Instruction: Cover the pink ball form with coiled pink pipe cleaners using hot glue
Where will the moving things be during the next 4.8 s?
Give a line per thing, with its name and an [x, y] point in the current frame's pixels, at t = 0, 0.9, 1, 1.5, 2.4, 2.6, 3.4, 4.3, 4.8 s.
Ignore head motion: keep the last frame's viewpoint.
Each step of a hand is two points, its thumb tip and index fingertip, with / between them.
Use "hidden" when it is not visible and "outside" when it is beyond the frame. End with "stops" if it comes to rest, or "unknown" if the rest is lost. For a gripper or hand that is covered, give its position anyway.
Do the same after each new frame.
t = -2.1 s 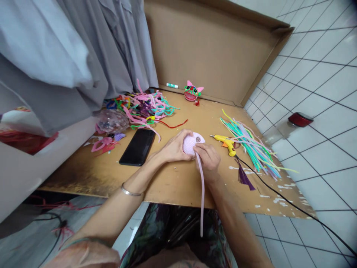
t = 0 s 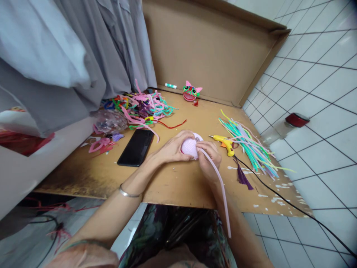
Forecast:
long pink pipe cleaner: [222, 186] [227, 188] [227, 188] [223, 188] [225, 188] [224, 189] [222, 189] [210, 184] [201, 182]
left hand: [193, 158]/[196, 140] [194, 148]/[193, 143] [194, 151]/[194, 142] [194, 153]/[193, 140] [194, 153]/[196, 140] [195, 153]/[196, 140] [194, 152]/[196, 141] [196, 156]/[196, 142] [196, 156]/[195, 140]
right hand: [199, 148]/[195, 147] [198, 148]/[194, 148] [198, 148]/[194, 148] [198, 148]/[195, 147] [198, 148]/[194, 147] [198, 148]/[194, 147] [197, 149]/[193, 148] [196, 150]/[193, 146] [209, 150]/[203, 143]

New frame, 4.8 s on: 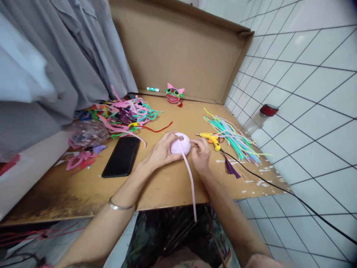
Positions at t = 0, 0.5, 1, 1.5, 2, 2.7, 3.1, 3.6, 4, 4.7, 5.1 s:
pink ball form wrapped in coils: [180, 145] [181, 146] [181, 145] [180, 145] [179, 145] [178, 145] [178, 145] [177, 145] [178, 146] [172, 144] [176, 143]
long pink pipe cleaner: [192, 179] [191, 177] [191, 178] [189, 179] [189, 180] [188, 183] [189, 183] [203, 189] [228, 133] [137, 178] [152, 173]
left hand: [184, 155]/[181, 140] [184, 154]/[181, 140] [183, 154]/[181, 140] [182, 154]/[181, 140] [183, 154]/[181, 140] [182, 153]/[180, 137] [182, 154]/[182, 138] [183, 154]/[182, 141] [184, 155]/[181, 140] [177, 148]/[175, 134] [176, 148]/[172, 136]

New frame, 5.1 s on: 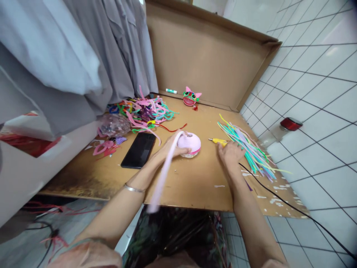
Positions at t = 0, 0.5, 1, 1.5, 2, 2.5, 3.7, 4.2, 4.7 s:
long pink pipe cleaner: [164, 170] [165, 194] [169, 195] [168, 196] [167, 196] [168, 195] [169, 199] [178, 201] [241, 177]
left hand: [190, 150]/[187, 137] [191, 156]/[189, 140] [191, 160]/[192, 143] [191, 160]/[193, 143] [192, 161]/[193, 144] [192, 160]/[194, 144] [193, 160]/[192, 143] [193, 160]/[193, 143] [191, 159]/[195, 142]

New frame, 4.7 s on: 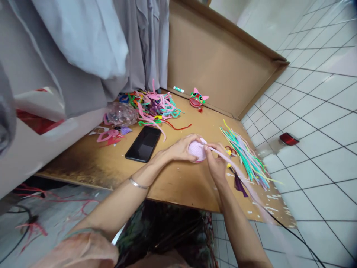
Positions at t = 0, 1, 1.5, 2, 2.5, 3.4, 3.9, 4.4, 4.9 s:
long pink pipe cleaner: [245, 183] [256, 158] [249, 154] [249, 149] [249, 147] [247, 149] [249, 151] stops
left hand: [196, 159]/[201, 144] [196, 160]/[200, 144] [196, 160]/[200, 144] [196, 160]/[200, 145] [199, 151]/[200, 145] stops

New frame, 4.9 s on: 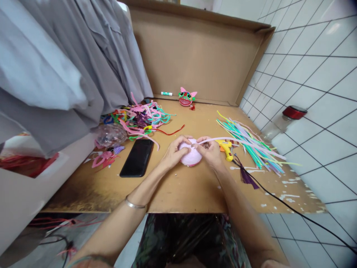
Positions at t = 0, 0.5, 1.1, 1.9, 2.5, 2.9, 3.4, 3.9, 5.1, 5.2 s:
long pink pipe cleaner: [242, 141] [244, 134] [244, 135] [241, 135] [238, 135] [236, 135] [232, 136] [227, 133] [195, 112] [196, 112]

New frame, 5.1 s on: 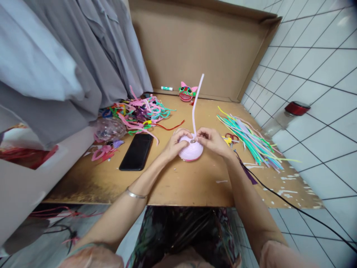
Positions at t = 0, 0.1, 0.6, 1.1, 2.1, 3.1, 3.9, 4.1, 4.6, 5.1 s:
long pink pipe cleaner: [195, 106] [196, 106] [202, 103] [195, 106] [198, 107] [213, 108] [222, 119] [237, 129] [230, 119] [223, 112]

